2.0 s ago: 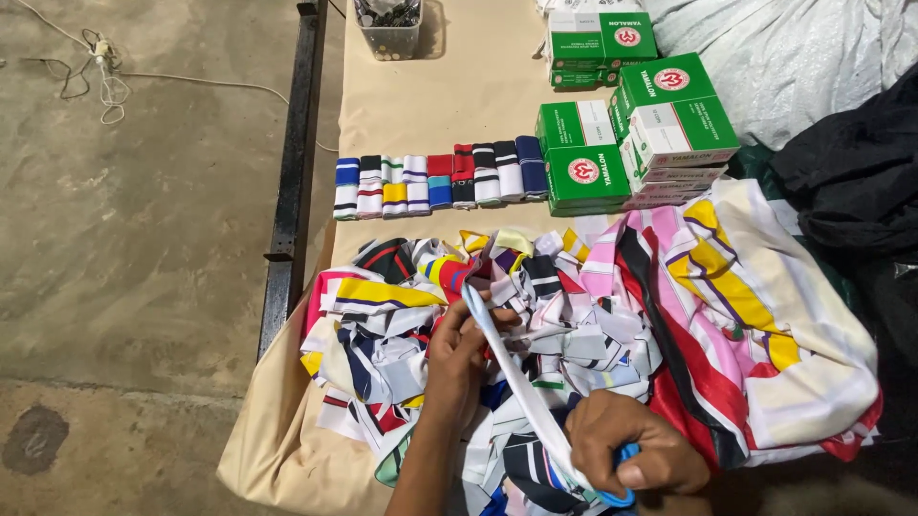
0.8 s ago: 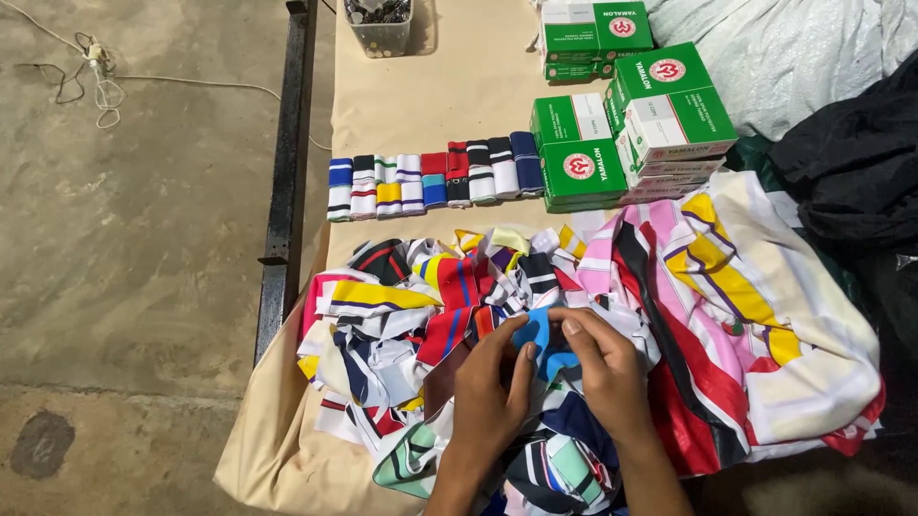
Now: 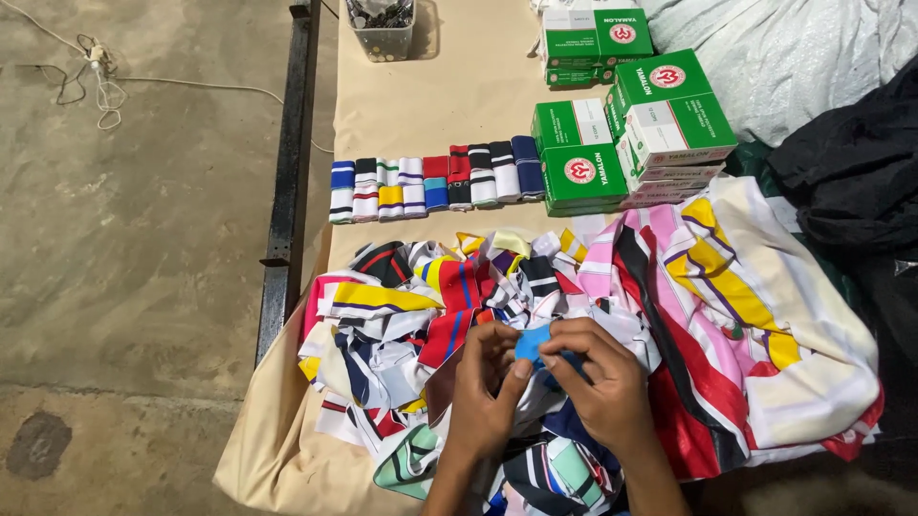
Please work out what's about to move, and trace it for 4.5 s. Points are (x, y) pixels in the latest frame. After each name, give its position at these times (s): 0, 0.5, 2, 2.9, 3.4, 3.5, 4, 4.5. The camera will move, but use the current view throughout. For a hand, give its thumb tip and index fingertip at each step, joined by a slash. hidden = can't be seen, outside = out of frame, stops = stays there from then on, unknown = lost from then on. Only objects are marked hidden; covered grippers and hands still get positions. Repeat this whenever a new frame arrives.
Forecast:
right hand: (547, 356)/(541, 350) (542, 354)/(539, 336) (554, 348)/(559, 326) (564, 346)/(547, 341) (560, 348)/(548, 334) (556, 351)/(546, 328) (558, 351)/(540, 343) (545, 361)/(536, 350)

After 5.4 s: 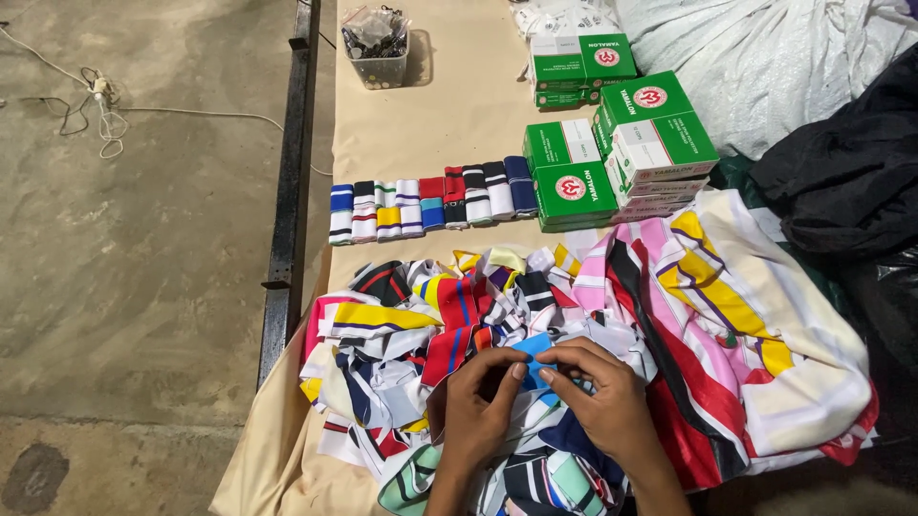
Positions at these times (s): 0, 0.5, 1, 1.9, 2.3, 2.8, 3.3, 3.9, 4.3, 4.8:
blue and white fabric strip: (534, 363) (531, 359) (533, 363) (547, 364) (546, 364) (552, 362) (545, 365) (549, 361) (550, 362) (546, 369)
left hand: (522, 364)/(527, 358) (534, 375)/(529, 360) (528, 366)/(527, 361) (560, 391)/(541, 366) (538, 375)/(540, 361) (533, 356)/(535, 346) (535, 366)/(534, 357) (554, 386)/(541, 352) (551, 381)/(545, 351) (521, 362)/(533, 363)
right hand: (543, 372)/(536, 360) (542, 371)/(534, 358) (541, 367)/(538, 365) (564, 359)/(556, 346) (566, 370)/(552, 351) (568, 366)/(556, 356) (557, 363)/(555, 354) (563, 360)/(564, 353) (560, 363)/(564, 356) (563, 364)/(557, 357)

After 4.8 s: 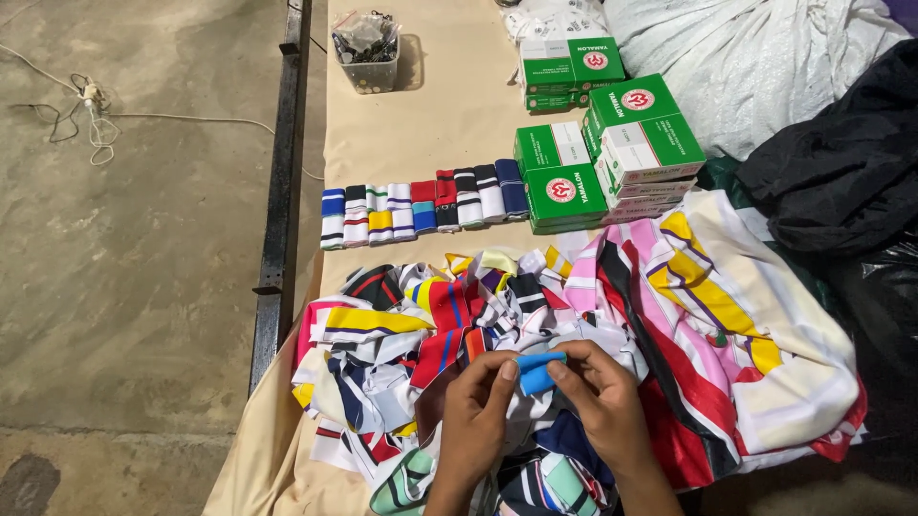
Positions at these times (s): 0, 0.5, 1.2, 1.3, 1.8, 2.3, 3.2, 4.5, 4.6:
left hand: (513, 366)/(525, 367) (514, 365)/(517, 372) (528, 373)/(525, 365) (522, 370)/(526, 361) (523, 372)/(527, 361) (519, 371)/(519, 365) (513, 368)/(518, 365) (521, 381)/(518, 386) (517, 379)/(520, 392)
right hand: (555, 367)/(549, 360) (547, 372)/(539, 367) (543, 374)/(543, 363) (542, 375)/(540, 360) (541, 372)/(537, 363) (535, 381)/(532, 368) (536, 377)/(531, 373) (544, 379)/(534, 373) (543, 378)/(533, 376)

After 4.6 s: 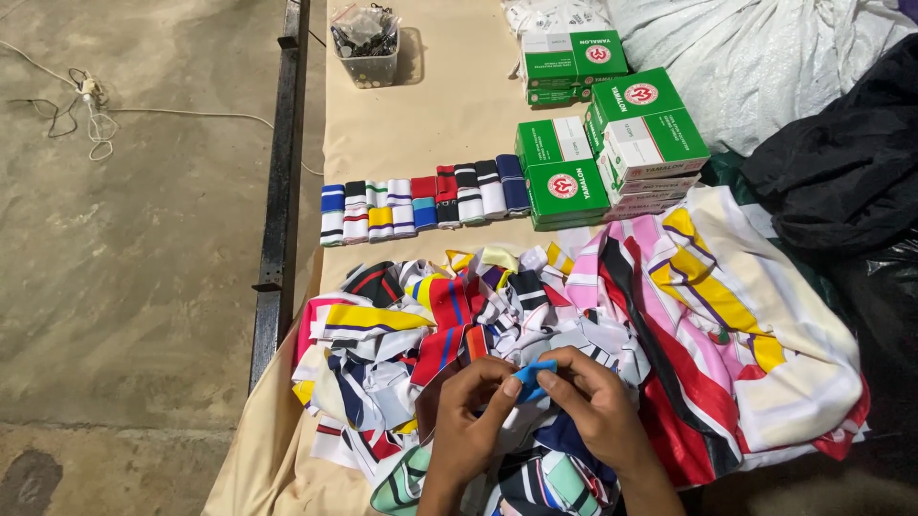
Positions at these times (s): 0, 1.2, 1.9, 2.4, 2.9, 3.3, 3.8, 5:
left hand: (518, 377)/(521, 389) (519, 377)/(518, 382) (532, 387)/(529, 391) (535, 384)/(527, 390) (523, 382)/(520, 357) (529, 378)/(528, 377) (523, 373)/(525, 371) (527, 385)/(524, 372)

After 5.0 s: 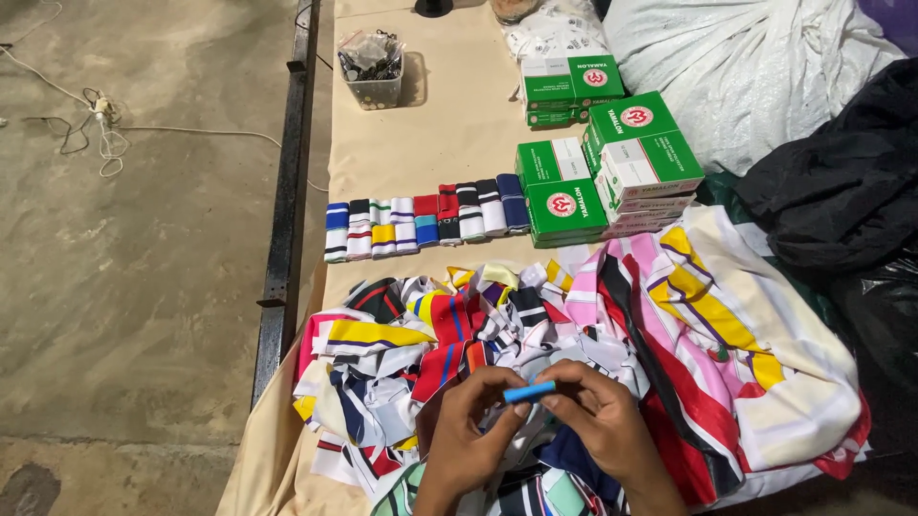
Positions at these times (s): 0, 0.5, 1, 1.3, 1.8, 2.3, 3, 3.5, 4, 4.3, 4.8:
blue and white fabric strip: (531, 393) (528, 403) (530, 397) (528, 388) (537, 385) (533, 390) (532, 388) (533, 412) (532, 403) stops
left hand: (527, 401)/(524, 387) (504, 394)/(523, 390) (518, 386)/(528, 379) (527, 386)/(522, 364) (532, 388)/(530, 368) (522, 383)/(524, 379) (529, 397)/(509, 357) (519, 399)/(511, 373) (519, 390)/(527, 376) (519, 390)/(522, 390) (521, 385)/(527, 387)

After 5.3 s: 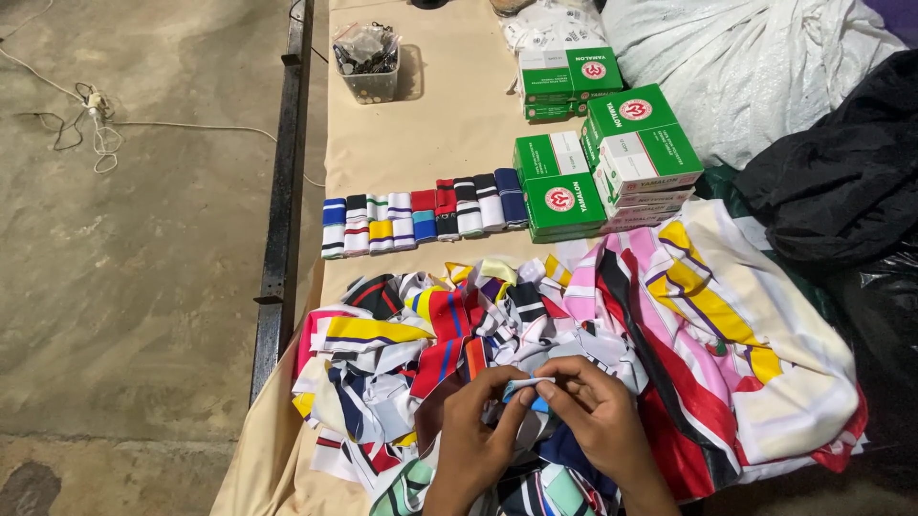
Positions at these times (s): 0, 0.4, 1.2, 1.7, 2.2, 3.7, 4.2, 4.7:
blue and white fabric strip: (531, 391) (526, 385) (536, 369) (536, 373) (529, 395) (530, 382) (530, 381) (526, 403)
left hand: (529, 390)/(526, 381) (521, 386)/(523, 377) (537, 387)/(529, 342) (525, 383)/(531, 377) (510, 385)/(521, 375) (522, 385)/(523, 383) (525, 390)/(519, 376) (505, 399)/(518, 393)
right hand: (543, 387)/(537, 379) (537, 393)/(532, 382) (546, 383)/(537, 372) (545, 385)/(536, 373) (548, 394)/(530, 386) (537, 393)/(536, 382) (542, 391)/(538, 380) (559, 402)/(534, 393)

